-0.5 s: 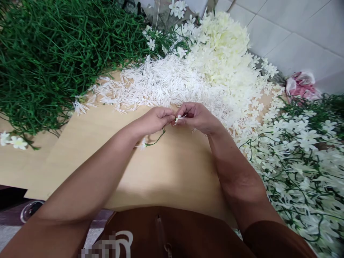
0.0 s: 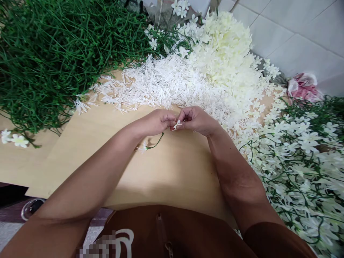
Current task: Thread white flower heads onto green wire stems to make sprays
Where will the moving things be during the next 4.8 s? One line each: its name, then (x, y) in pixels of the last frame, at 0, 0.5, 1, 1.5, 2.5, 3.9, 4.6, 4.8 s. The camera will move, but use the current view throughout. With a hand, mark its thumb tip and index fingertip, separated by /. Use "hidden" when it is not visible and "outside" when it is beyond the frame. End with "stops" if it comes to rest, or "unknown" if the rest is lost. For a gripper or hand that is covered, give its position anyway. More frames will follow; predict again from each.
green wire stem with white flower: (159, 140) (159, 137) (166, 135) (168, 133) (163, 130) (161, 131) (158, 130) (158, 130)
white flower head: (177, 125) (180, 118) (182, 114) (182, 115) (179, 111) (176, 115) (179, 111) (180, 111)
left hand: (172, 125)/(172, 130) (178, 116)/(174, 124) (176, 115)/(179, 118) (177, 114)/(175, 113) (179, 113)/(176, 105) (178, 112)/(172, 109) (178, 111)/(174, 112) (180, 109)/(174, 112)
right hand: (174, 132)/(179, 125) (178, 124)/(181, 117) (180, 119)/(182, 113) (181, 118)/(185, 114) (179, 112)/(184, 110) (174, 117)/(180, 114) (178, 112)/(181, 114) (179, 112)/(182, 113)

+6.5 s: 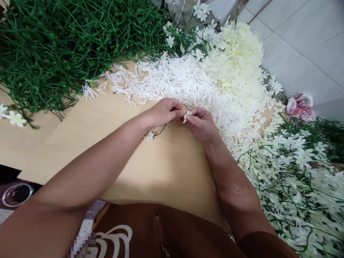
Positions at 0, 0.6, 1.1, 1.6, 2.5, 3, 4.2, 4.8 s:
green wire stem with white flower: (163, 129) (165, 129) (163, 131) (161, 132) (161, 134) (161, 135) (156, 135) (157, 137)
left hand: (186, 115)/(182, 116) (186, 111)/(183, 110) (185, 110)/(186, 107) (186, 112)/(188, 109) (188, 112)/(187, 108) (186, 114)/(189, 111) (187, 111)/(185, 119) (188, 117)/(181, 125)

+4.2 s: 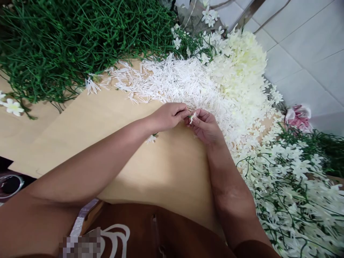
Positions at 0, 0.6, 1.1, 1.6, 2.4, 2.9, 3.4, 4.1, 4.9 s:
white flower head: (192, 118) (192, 121) (189, 125) (191, 118) (188, 117) (188, 115) hidden hidden hidden
left hand: (189, 113)/(186, 121) (189, 120)/(182, 127) (190, 123)/(182, 129) (195, 118)/(184, 124) (193, 118)/(180, 122) (196, 117)/(186, 121) (197, 105)/(190, 114) (196, 109)/(188, 115) (194, 107)/(188, 114)
right hand: (192, 119)/(193, 118) (191, 122)/(191, 121) (190, 125)/(191, 123) (191, 117)/(192, 120) (189, 114)/(188, 120) (192, 114)/(192, 119) (243, 97)/(241, 91) (230, 91)/(230, 92) (219, 80)/(222, 79)

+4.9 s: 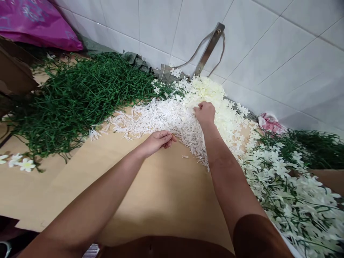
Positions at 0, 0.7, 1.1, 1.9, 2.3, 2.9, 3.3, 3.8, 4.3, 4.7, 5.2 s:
left hand: (177, 136)/(175, 141) (176, 134)/(171, 132) (170, 134)/(168, 132) (169, 133)/(168, 132) (169, 133)/(167, 133) (169, 133)/(167, 134) (171, 134)/(169, 131) (170, 135)/(168, 135) (121, 114)/(128, 110) (120, 104)/(123, 107) (112, 70)/(109, 68)
right hand: (195, 109)/(197, 107) (172, 132)/(174, 130) (178, 130)/(178, 126) (173, 134)/(174, 135) (173, 132)/(174, 134) (168, 134)/(173, 136) (173, 132)/(178, 133) (168, 137)/(172, 133) (165, 138)/(170, 139) stops

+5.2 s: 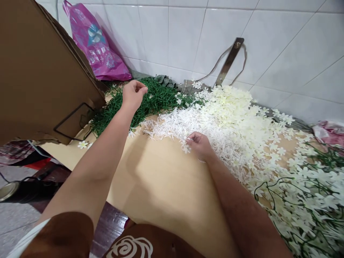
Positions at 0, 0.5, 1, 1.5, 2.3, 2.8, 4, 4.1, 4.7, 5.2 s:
white flower head: (188, 140) (195, 136) (190, 139) (189, 142) (187, 146) (191, 143) (189, 142) (187, 141) (174, 138) hidden
white flower head: (186, 148) (186, 148) (186, 148) (186, 148) (186, 148) (186, 148) (186, 148) (186, 148) (198, 142) (187, 146)
green wire stem: (146, 95) (168, 146) (170, 155) (171, 156) (169, 158) (169, 156) (172, 157) (170, 156) (168, 155) (176, 160)
left hand: (146, 89)/(144, 88) (182, 123)/(179, 125) (191, 141)/(185, 142) (191, 142)/(186, 143) (183, 149)/(183, 147) (192, 144)/(187, 149) (191, 142)/(185, 146) (187, 137)/(184, 143) (172, 137)/(170, 137) (186, 143)/(185, 144)
right hand: (183, 140)/(188, 141) (196, 135)/(197, 134) (191, 139)/(192, 139) (189, 141)/(193, 141) (184, 150)/(191, 147) (188, 145)/(194, 143) (187, 144)/(195, 141) (187, 151)/(193, 145) (201, 144)/(196, 143) (198, 161)/(202, 156)

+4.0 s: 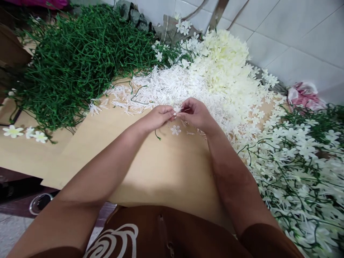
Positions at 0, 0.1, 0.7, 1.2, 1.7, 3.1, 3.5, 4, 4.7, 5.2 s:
white flower head: (175, 113) (174, 112) (156, 111) hidden hidden hidden hidden hidden hidden hidden
white flower head: (176, 130) (176, 130) (188, 112) (174, 118) (172, 116) (174, 117) (174, 116) (173, 116) (171, 117) (173, 113)
left hand: (178, 113)/(171, 119) (173, 108)/(170, 116) (153, 109)/(151, 108) (172, 115)/(170, 117) (169, 112)/(168, 114) (174, 115)/(169, 115) (175, 115)/(169, 116) (173, 115)/(168, 115) (173, 113)/(169, 113) (176, 116)/(169, 113)
right hand: (173, 117)/(182, 111) (174, 124)/(180, 117) (189, 115)/(184, 115) (187, 134)/(191, 129) (190, 130)/(189, 131) (180, 107)/(184, 106) (177, 110)/(181, 111) (179, 113)/(180, 114) (175, 116)/(175, 119) (176, 111)/(179, 113)

